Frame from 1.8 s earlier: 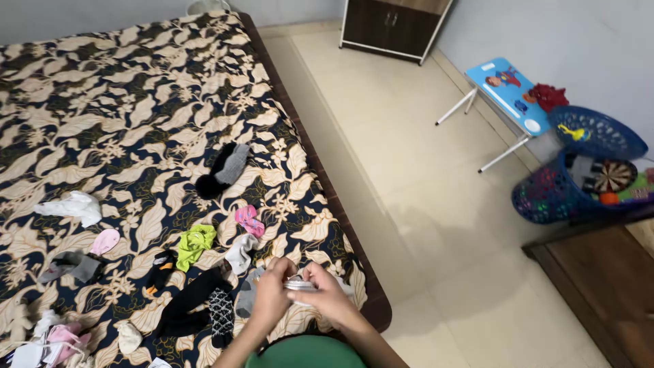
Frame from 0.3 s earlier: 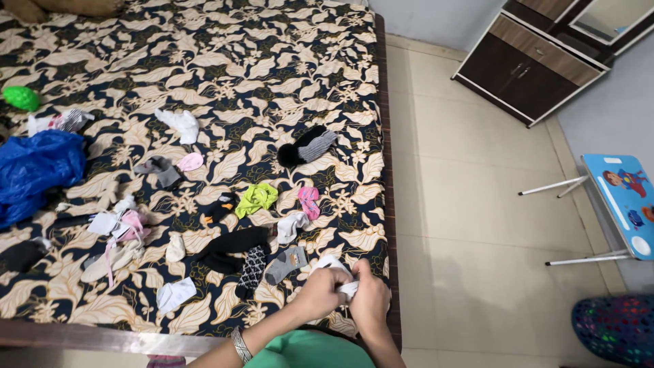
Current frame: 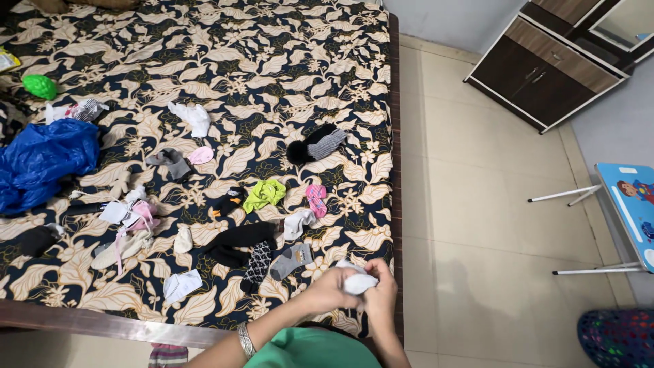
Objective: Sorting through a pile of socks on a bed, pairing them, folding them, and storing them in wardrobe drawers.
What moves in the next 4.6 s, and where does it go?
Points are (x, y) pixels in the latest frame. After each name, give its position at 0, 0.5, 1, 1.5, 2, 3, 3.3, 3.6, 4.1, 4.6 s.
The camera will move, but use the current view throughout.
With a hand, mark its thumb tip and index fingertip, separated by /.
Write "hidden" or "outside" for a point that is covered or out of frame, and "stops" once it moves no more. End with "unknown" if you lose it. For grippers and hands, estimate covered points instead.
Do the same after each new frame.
white ankle sock with black lettering: (357, 280) (350, 274) (348, 282) (348, 283) (353, 286) (343, 280) (354, 291) (366, 285) (326, 241) (384, 264)
left hand: (358, 301)/(362, 290) (334, 262)/(338, 255) (353, 270)/(361, 272) (356, 266)/(362, 265) (337, 255)/(333, 267) (272, 245)/(279, 254) (305, 273)/(303, 265) (365, 283)/(364, 265) (348, 261)/(356, 242) (380, 262)/(381, 234)
right hand: (360, 277)/(365, 271) (350, 278)/(352, 271) (356, 268)/(354, 257) (381, 291)/(345, 266) (397, 307)/(351, 270) (423, 275)/(419, 273) (390, 266)/(377, 272) (371, 275)/(360, 276) (370, 279)/(367, 260) (393, 255)/(386, 250)

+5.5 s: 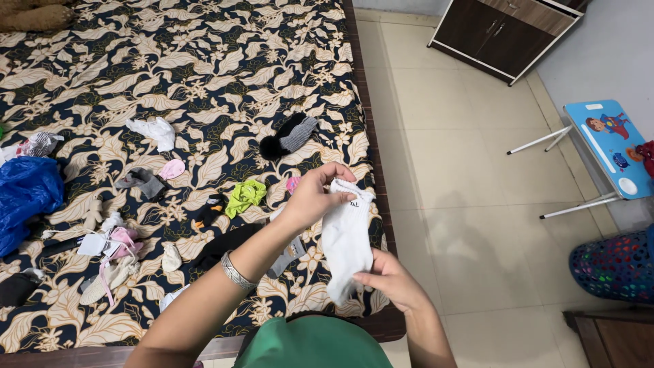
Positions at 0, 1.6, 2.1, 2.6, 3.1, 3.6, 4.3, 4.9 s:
white ankle sock with black lettering: (346, 240) (407, 311) (388, 283) (369, 255) (350, 226) (328, 226) (301, 250) (298, 265)
white ankle sock with black lettering: (274, 206) (274, 206) (276, 215) (213, 116) (261, 230) (199, 263) (169, 233) (227, 225)
left hand: (353, 198)/(354, 183) (287, 246)/(285, 250) (287, 254)/(286, 247) (304, 247)/(315, 235) (328, 330)/(336, 322) (277, 222)/(283, 216) (276, 235)/(268, 203) (290, 242)/(291, 207)
right hand: (354, 275)/(347, 260) (409, 308)/(407, 295) unknown

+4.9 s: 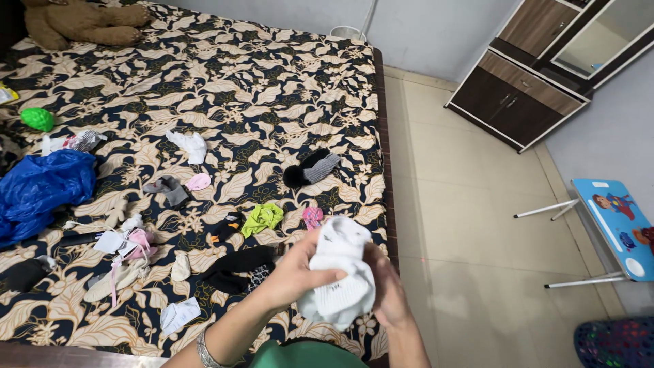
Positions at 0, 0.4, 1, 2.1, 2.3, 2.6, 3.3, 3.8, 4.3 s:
white ankle sock with black lettering: (339, 294) (336, 287) (333, 277) (346, 287) (341, 311) (341, 274) (340, 272) (339, 291) (343, 285)
white ankle sock with black lettering: (342, 240) (348, 226) (343, 220) (355, 225) (360, 235) (369, 220) (353, 233) (345, 229) (326, 224)
left hand: (340, 270)/(343, 236) (348, 253)/(332, 210) (335, 245)/(339, 233) (336, 274)/(344, 259) (330, 308)/(343, 288) (360, 270)/(365, 254) (348, 268)/(339, 224) (345, 260)/(349, 248) (334, 249)/(336, 237)
right hand: (384, 261)/(357, 252) (399, 264)/(341, 253) (384, 264)/(333, 251) (395, 255)/(350, 234) (392, 242)/(356, 227) (400, 263)/(362, 237) (349, 277)/(350, 247) (348, 280)/(344, 261) (368, 288)/(344, 266)

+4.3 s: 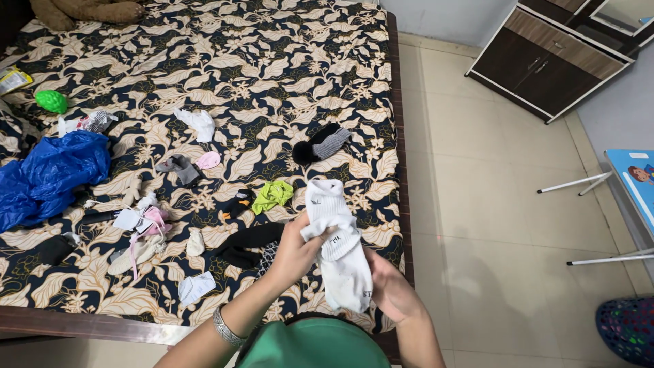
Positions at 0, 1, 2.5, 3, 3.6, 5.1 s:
white ankle sock with black lettering: (345, 268) (359, 288) (386, 288) (382, 269) (364, 248) (376, 347)
white ankle sock with black lettering: (328, 208) (346, 227) (381, 244) (373, 231) (364, 227) (376, 343)
left hand: (336, 233)/(338, 221) (347, 250)/(331, 215) (363, 304)/(378, 289) (366, 275)/(371, 265) (362, 245)/(362, 236) (367, 347)/(380, 328)
right hand: (370, 271)/(347, 249) (405, 252)/(349, 235) (422, 254)/(377, 230) (416, 253)/(378, 235) (380, 270)/(366, 240) (386, 357)/(382, 314)

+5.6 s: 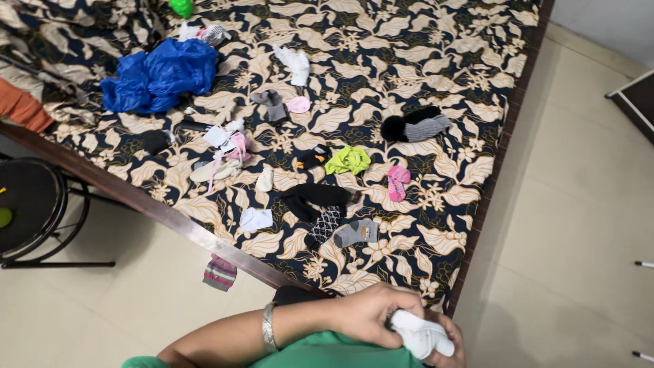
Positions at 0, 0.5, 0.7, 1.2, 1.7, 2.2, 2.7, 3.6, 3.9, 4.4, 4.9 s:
white ankle sock with black lettering: (421, 335) (438, 306) (415, 323) (435, 352) outside outside outside hidden hidden outside hidden
white ankle sock with black lettering: (421, 335) (438, 306) (415, 323) (435, 352) outside outside outside hidden hidden outside hidden
left hand: (396, 347)/(409, 329) (425, 293)/(434, 279) (403, 306)/(410, 299) (402, 323)/(408, 320) outside outside outside unknown
right hand: (426, 354)/(420, 315) (442, 312)/(451, 309) (421, 322)/(430, 333) (426, 336)/(436, 360) outside outside outside unknown

